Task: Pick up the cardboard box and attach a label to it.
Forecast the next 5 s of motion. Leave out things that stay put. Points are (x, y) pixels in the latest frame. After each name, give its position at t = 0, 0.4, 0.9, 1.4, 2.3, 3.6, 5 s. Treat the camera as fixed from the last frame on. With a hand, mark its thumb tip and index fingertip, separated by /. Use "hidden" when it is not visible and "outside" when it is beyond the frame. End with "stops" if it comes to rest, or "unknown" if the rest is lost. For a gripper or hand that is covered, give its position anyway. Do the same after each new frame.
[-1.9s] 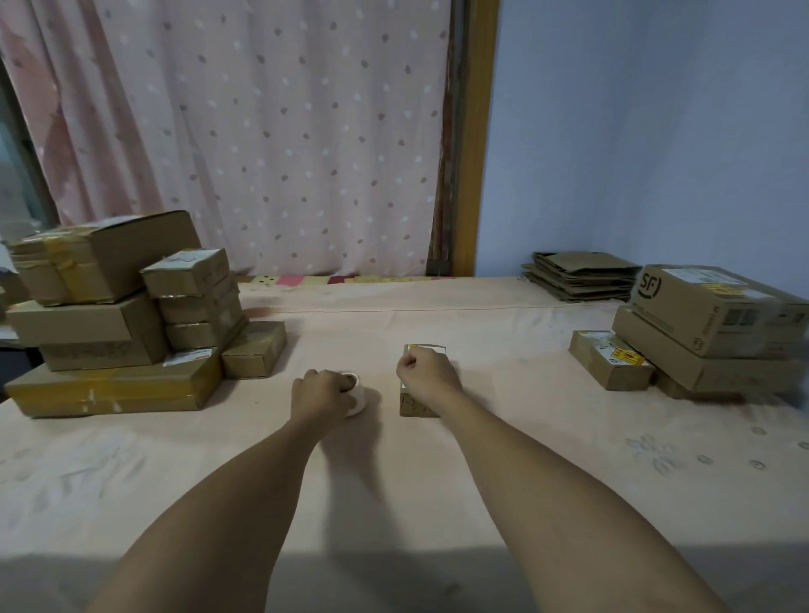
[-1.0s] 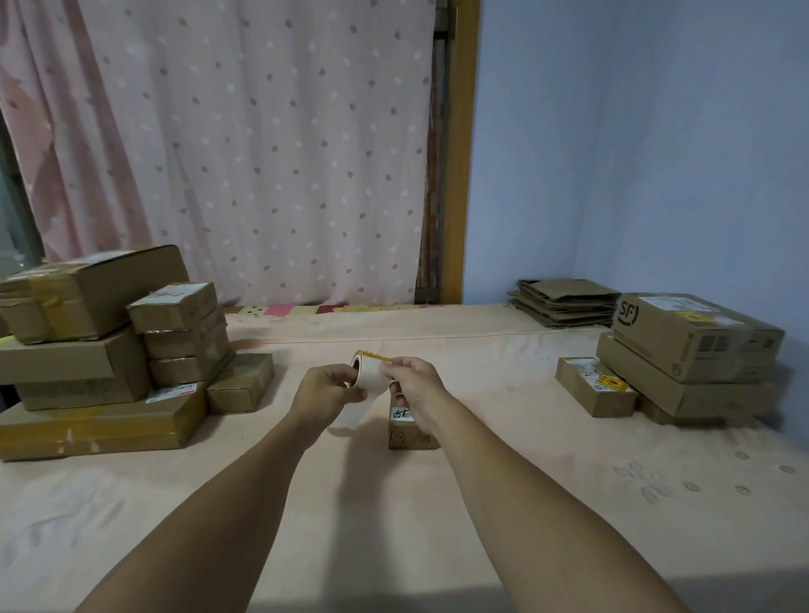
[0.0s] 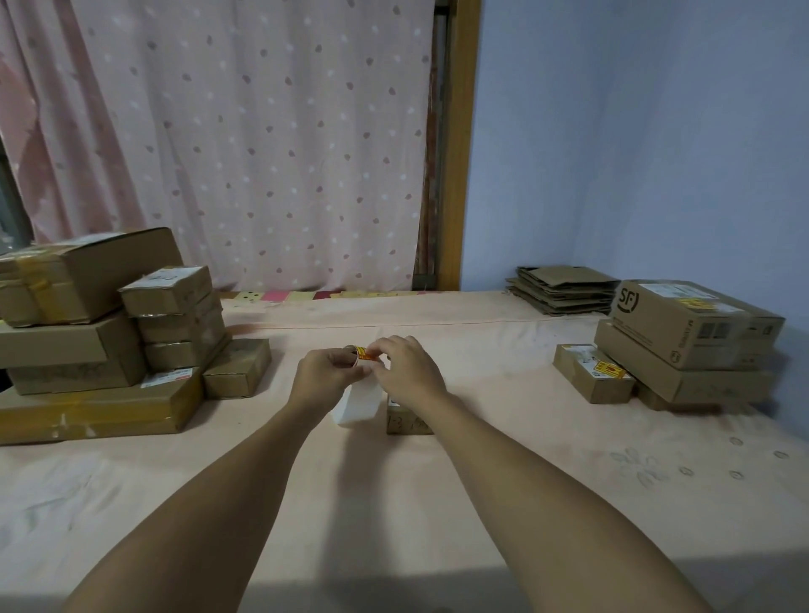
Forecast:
white roll of labels: (360, 359) (357, 363) (369, 369) (340, 383) (338, 399) (328, 410) (328, 410)
small cardboard box with handwriting: (407, 411) (407, 411) (407, 411) (407, 411) (407, 411) (413, 395) (599, 350)
yellow and red fragile sticker: (363, 353) (370, 361) (384, 363) (432, 359) (411, 388) (414, 391) (605, 347)
left hand: (370, 369)/(368, 372) (364, 371)/(354, 383) (366, 382)/(363, 383) (329, 389)/(339, 391) (333, 413)/(328, 415) (409, 390)/(392, 403) (606, 357)/(599, 356)
right hand: (369, 361)/(367, 353) (358, 364)/(362, 360) (398, 352)/(392, 359) (452, 359)/(440, 364) (419, 387)/(421, 392) (421, 388)/(425, 390) (633, 363)/(636, 358)

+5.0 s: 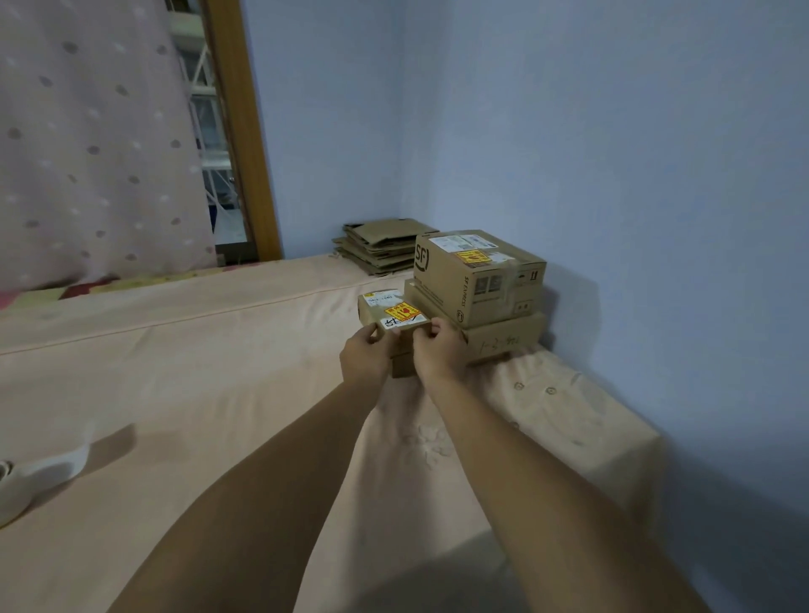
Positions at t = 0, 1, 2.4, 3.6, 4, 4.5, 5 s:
small cardboard box with yellow sticker: outside outside outside outside outside (86, 454) (72, 483)
left hand: (394, 329)/(390, 327) (298, 361)/(282, 353) outside outside outside (116, 445)/(108, 467) (92, 453)/(94, 473)
right hand: (423, 329)/(428, 321) (337, 358)/(356, 347) outside outside (26, 354)/(75, 348) (154, 429)/(163, 424) (176, 438)/(184, 431)

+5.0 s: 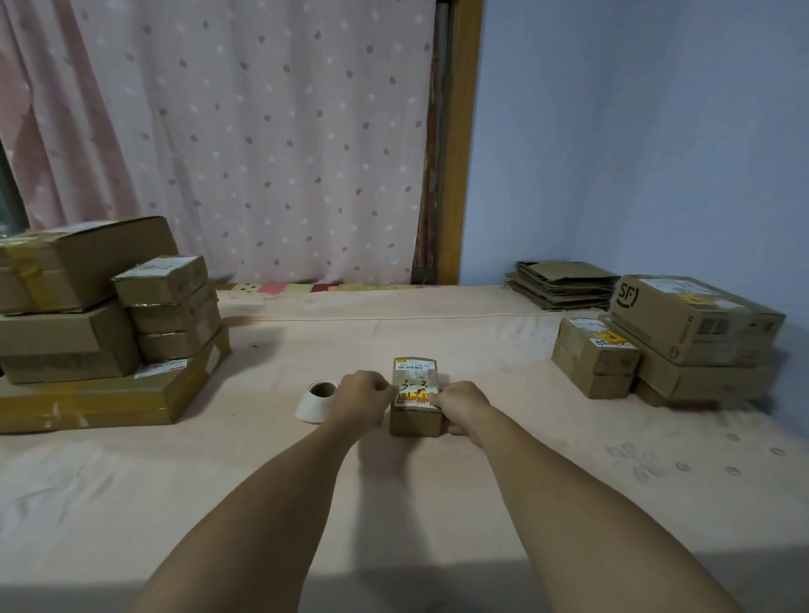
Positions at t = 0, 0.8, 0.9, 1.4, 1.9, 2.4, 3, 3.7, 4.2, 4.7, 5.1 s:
white roll of labels: (321, 401) (329, 400) (325, 385) (332, 352) (345, 346) (344, 350) (346, 356) (340, 366) (306, 407) stops
yellow and red fragile sticker: hidden hidden hidden (347, 345) (345, 329) (344, 338) (353, 349) (364, 352) (401, 362) (408, 362) (415, 359)
left hand: (393, 388)/(391, 402) (325, 395)/(323, 400) (325, 376)/(318, 385) (327, 337)/(317, 351) (328, 368)/(339, 353) (333, 372)/(338, 361) (349, 367)/(352, 358) (329, 380)/(333, 374) (294, 402)/(292, 409) (353, 366)/(342, 388) (402, 369)/(402, 375)
right hand: (432, 396)/(431, 393) (377, 378)/(372, 367) (369, 374)/(370, 364) (337, 361)/(348, 355) (350, 349)/(349, 349) (349, 346)/(348, 350) (347, 354)/(352, 343) (380, 344)/(375, 346) (418, 356)/(411, 356) (426, 369)/(412, 363) (431, 385)/(418, 370)

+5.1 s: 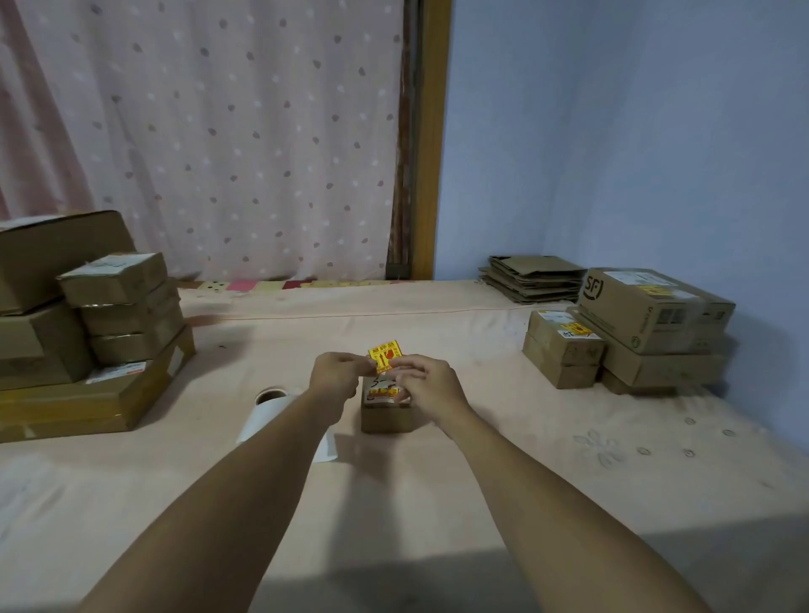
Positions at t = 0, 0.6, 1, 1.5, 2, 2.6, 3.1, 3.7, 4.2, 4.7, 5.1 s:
small cardboard box with yellow sticker: (387, 401) (387, 401) (387, 401) (387, 401) (387, 401) (388, 394) (388, 393) (497, 319) (582, 319) (586, 315) (589, 314)
yellow and red fragile sticker: (386, 355) (385, 381) (386, 383) (385, 383) (385, 385) (384, 386) (385, 386) (499, 315) (587, 307) (593, 303) (596, 302)
left hand: (373, 365)/(372, 371) (364, 383)/(366, 385) (374, 383)/(368, 386) (371, 386)/(367, 390) (377, 378)/(364, 392) (374, 375)/(363, 390) (363, 379)/(361, 387) (490, 330)/(483, 328) (580, 324)/(573, 330) (582, 322)/(572, 326) (582, 321)/(568, 319)
right hand: (402, 381)/(389, 366) (397, 384)/(397, 382) (399, 385)/(398, 384) (390, 390)/(397, 384) (397, 376)/(400, 382) (393, 370)/(417, 379) (404, 372)/(408, 382) (519, 326)/(524, 331) (606, 326)/(613, 318) (597, 333)/(609, 320) (597, 340)/(608, 325)

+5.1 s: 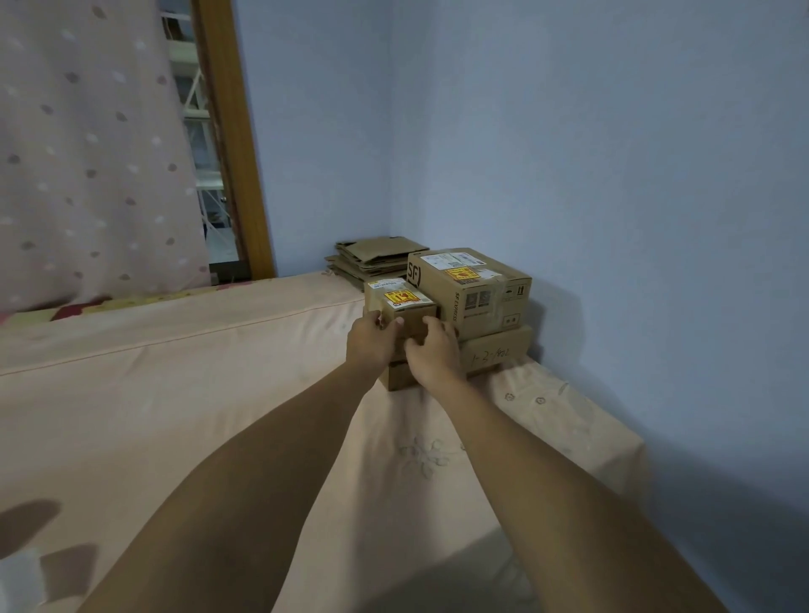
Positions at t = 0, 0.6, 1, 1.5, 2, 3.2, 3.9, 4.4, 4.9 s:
small cardboard box marked 2-2: outside outside outside outside outside (64, 403) (119, 490) (106, 501) (106, 501)
left hand: (396, 317)/(386, 315) (268, 369)/(254, 365) outside outside outside (46, 431)/(43, 426) (106, 505)/(94, 513) outside outside
right hand: (412, 336)/(425, 316) (305, 364)/(316, 354) outside outside outside (113, 404)/(118, 388) (175, 475)/(171, 477) (124, 451)/(107, 454) (22, 465)/(38, 472)

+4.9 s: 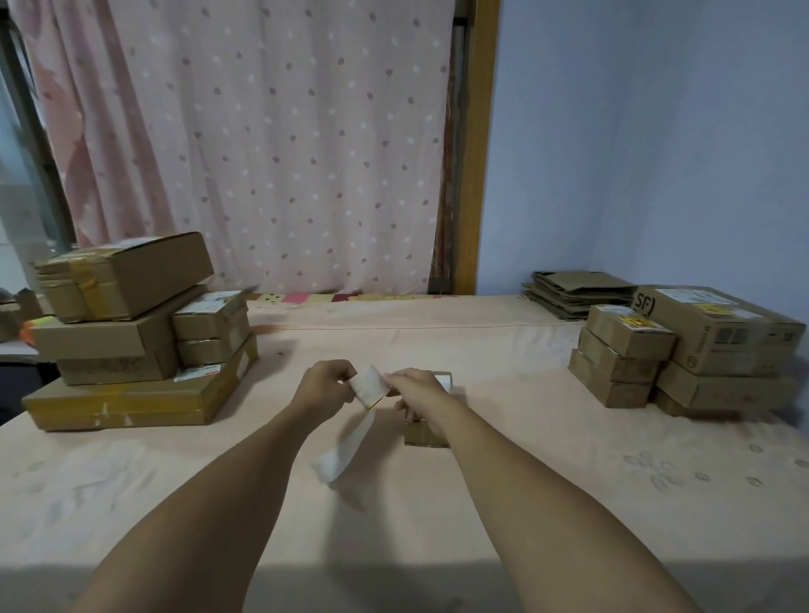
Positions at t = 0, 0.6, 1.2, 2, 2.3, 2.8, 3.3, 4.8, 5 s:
white roll of labels: (368, 386) (382, 371) (375, 373) (386, 384) (358, 401) (351, 414) (338, 413) stops
small cardboard box marked 2-2: (427, 411) (427, 411) (427, 411) (427, 411) (427, 411) (427, 411) (427, 411) (445, 398) (488, 389)
yellow and red fragile sticker: hidden (383, 361) (377, 363) (413, 372) (425, 378) (432, 396) (430, 401) (447, 395) (488, 385)
left hand: (342, 399)/(353, 393) (368, 388)/(381, 383) (383, 380)/(375, 387) (370, 400)/(362, 398) (339, 407)/(337, 406) (348, 403)/(338, 402) (411, 403)/(410, 405) (429, 403)/(428, 409) (476, 398)/(475, 402)
right hand: (386, 376)/(387, 384) (383, 371)/(396, 357) (373, 368)/(378, 364) (425, 360)/(420, 365) (442, 365)/(435, 370) (452, 395)/(445, 396) (437, 404)/(433, 402) (465, 396)/(471, 403) (510, 391)/(509, 390)

